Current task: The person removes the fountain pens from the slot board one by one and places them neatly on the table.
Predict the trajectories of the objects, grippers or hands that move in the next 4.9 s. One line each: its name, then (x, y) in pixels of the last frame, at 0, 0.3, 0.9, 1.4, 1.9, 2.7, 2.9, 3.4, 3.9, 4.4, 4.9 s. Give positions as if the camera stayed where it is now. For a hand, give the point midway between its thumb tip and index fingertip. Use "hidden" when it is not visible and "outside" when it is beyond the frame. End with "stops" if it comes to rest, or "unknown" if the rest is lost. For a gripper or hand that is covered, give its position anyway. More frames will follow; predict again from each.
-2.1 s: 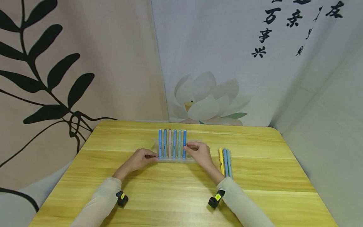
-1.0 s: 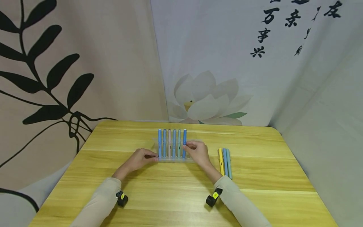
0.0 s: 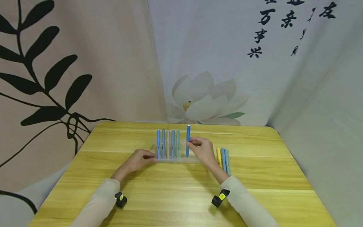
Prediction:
dark blue fountain pen: (188, 141) (191, 140) (200, 141) (208, 142) (216, 143) (228, 148) (230, 149) (233, 153) (234, 157) (234, 160) (234, 162)
right hand: (183, 141) (187, 141) (196, 142) (203, 142) (211, 144) (224, 148) (226, 149) (229, 152) (230, 155) (230, 158) (230, 160)

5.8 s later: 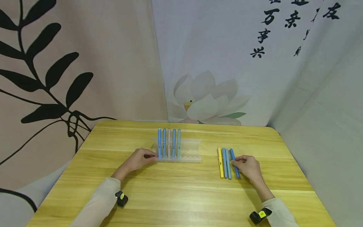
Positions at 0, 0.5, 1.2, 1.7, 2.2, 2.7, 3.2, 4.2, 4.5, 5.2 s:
right hand: (230, 161) (230, 161) (225, 150) (214, 146) (201, 143) (190, 144) (182, 146) (175, 145) stops

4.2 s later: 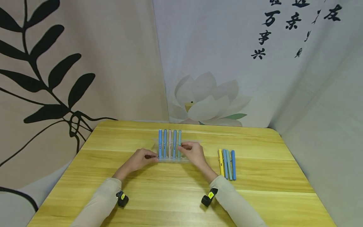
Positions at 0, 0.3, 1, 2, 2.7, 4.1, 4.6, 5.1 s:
pale teal fountain pen: (180, 145) (179, 145) (179, 145) (183, 140) (193, 141) (220, 145) (230, 149) (236, 154)
right hand: (175, 146) (175, 146) (175, 146) (179, 140) (189, 141) (216, 146) (225, 149) (232, 153)

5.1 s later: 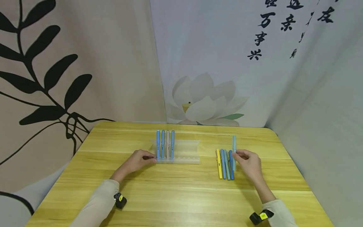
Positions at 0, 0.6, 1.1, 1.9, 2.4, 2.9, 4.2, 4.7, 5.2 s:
pale teal fountain pen: (234, 153) (239, 158) (239, 161) (238, 165) stops
right hand: (230, 152) (234, 157) (235, 160) (234, 164) (233, 164) (233, 162) (209, 146) (194, 144) (181, 145)

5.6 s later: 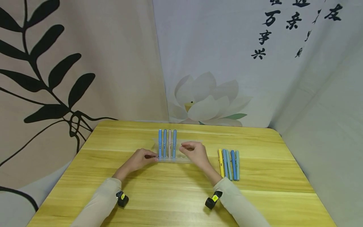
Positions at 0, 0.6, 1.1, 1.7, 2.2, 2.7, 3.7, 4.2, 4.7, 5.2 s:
light blue fountain pen: (175, 145) (175, 145) (175, 145) (175, 143) (177, 140) (183, 140) (205, 143) (217, 144) (228, 147) (238, 152)
right hand: (177, 146) (171, 146) (170, 146) (170, 144) (172, 141) (178, 142) (200, 144) (212, 145) (224, 147) (233, 151)

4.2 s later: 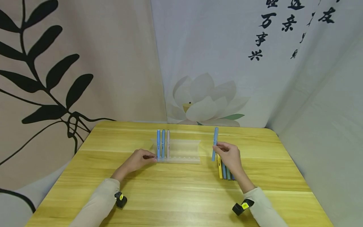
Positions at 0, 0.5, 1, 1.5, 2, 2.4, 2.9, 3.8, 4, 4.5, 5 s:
light blue fountain pen: (215, 144) (226, 146) (236, 151) (242, 155) (244, 161) (244, 163) (243, 165) (240, 165) (240, 168) (240, 168) hidden
right hand: (210, 145) (222, 147) (231, 151) (238, 154) (240, 160) (239, 163) (239, 164) (238, 162) (237, 157) (226, 149) (210, 147)

